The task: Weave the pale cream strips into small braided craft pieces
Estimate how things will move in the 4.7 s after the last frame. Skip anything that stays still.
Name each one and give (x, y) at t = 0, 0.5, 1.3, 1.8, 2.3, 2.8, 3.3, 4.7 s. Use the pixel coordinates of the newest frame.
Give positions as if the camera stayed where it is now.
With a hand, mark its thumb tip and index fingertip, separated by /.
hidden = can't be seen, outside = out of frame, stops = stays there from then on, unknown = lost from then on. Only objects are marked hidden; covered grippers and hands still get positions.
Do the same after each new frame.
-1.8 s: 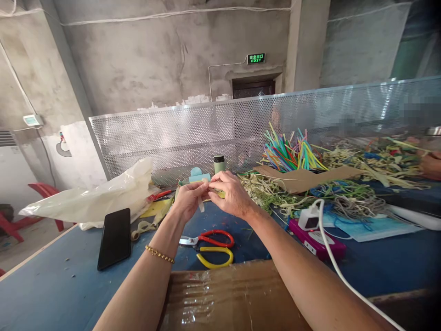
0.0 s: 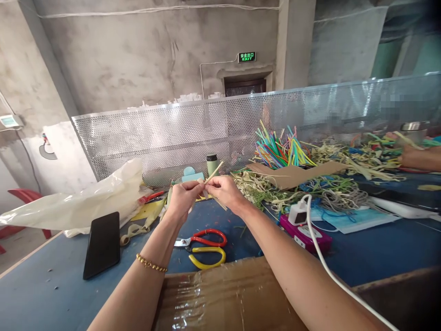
pale cream woven strip piece: (205, 184) (196, 188) (202, 184) (205, 185) (206, 184) (202, 184) stops
left hand: (209, 184)/(208, 191) (199, 184)/(197, 185) (204, 187)/(202, 186) (206, 187)/(204, 187) (210, 188)/(209, 190) (202, 183)/(201, 189) (202, 183)/(201, 188) (203, 187)/(200, 191)
right hand: (203, 186)/(203, 192) (204, 183)/(204, 187) (204, 189)/(205, 189) (207, 183)/(211, 185) (209, 183)/(213, 184) (206, 182)/(206, 187) (202, 187)/(204, 195) (207, 192)/(202, 194)

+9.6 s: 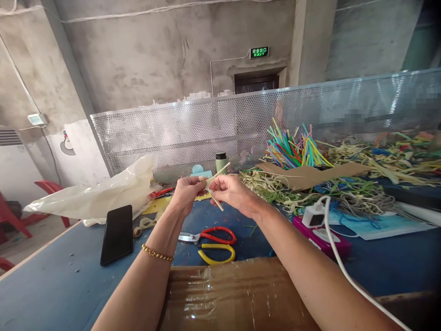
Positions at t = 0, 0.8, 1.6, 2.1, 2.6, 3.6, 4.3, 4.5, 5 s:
left hand: (213, 182)/(211, 182) (209, 183)/(205, 184) (214, 184)/(212, 187) (214, 187)/(210, 195) (217, 190)/(215, 197) (222, 187)/(217, 188) (211, 183)/(209, 185) stops
right hand: (212, 196)/(210, 190) (211, 193)/(206, 192) (212, 183)/(212, 186) (215, 184)/(216, 186) (215, 186)/(216, 188) (217, 183)/(218, 184) (216, 185)/(219, 192) (216, 188)/(222, 197) (211, 185)/(213, 190)

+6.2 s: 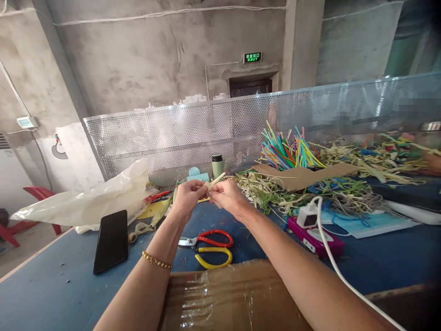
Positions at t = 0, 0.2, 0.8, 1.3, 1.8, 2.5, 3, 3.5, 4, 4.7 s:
right hand: (209, 193)/(209, 200) (209, 191)/(213, 201) (212, 194)/(215, 202) (206, 191)/(208, 197) (206, 189)/(209, 198) (211, 195)/(209, 197) (211, 190)/(211, 192) (210, 190)/(211, 188) (207, 190)/(205, 189) (209, 177)/(210, 182)

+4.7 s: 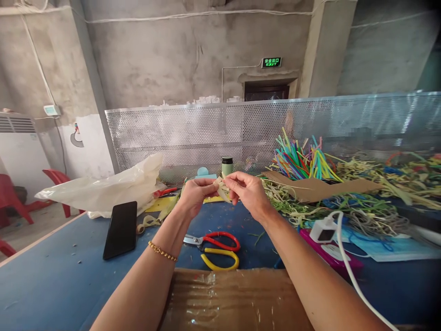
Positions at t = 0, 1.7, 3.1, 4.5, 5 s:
pale cream woven strip piece: (220, 186) (224, 195) (226, 189) (217, 184) (219, 184)
left hand: (223, 185)/(221, 185) (225, 201)/(226, 198) (229, 193)/(226, 194) (219, 182)/(213, 186) (223, 184)/(219, 185)
right hand: (224, 179)/(224, 184) (223, 187)/(226, 192) (227, 183)/(229, 190) (225, 185)/(225, 192) (218, 194)/(222, 204)

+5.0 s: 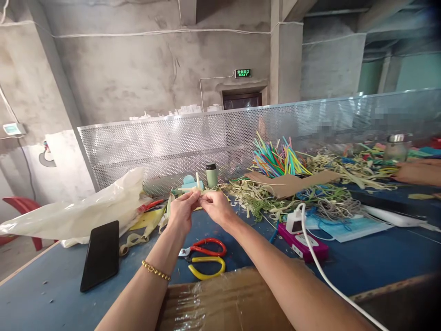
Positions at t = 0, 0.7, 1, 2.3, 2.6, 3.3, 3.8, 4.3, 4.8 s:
pale cream woven strip piece: (200, 191) (194, 193) (193, 193) (211, 203) (211, 203) (208, 195) (209, 195) (207, 193) (205, 192)
left hand: (203, 191)/(200, 192) (197, 187)/(194, 189) (195, 186)/(193, 189) (216, 208)/(215, 210) (219, 206)/(215, 209) (212, 196)/(210, 199) (212, 196)/(210, 197) (209, 192)/(205, 196) (207, 191)/(202, 195)
right hand: (201, 201)/(204, 210) (198, 208)/(201, 215) (194, 208)/(200, 216) (207, 196)/(208, 194) (206, 193)/(208, 194) (207, 190)/(212, 194) (208, 188)/(211, 191) (201, 193)/(207, 195) (202, 189)/(206, 193)

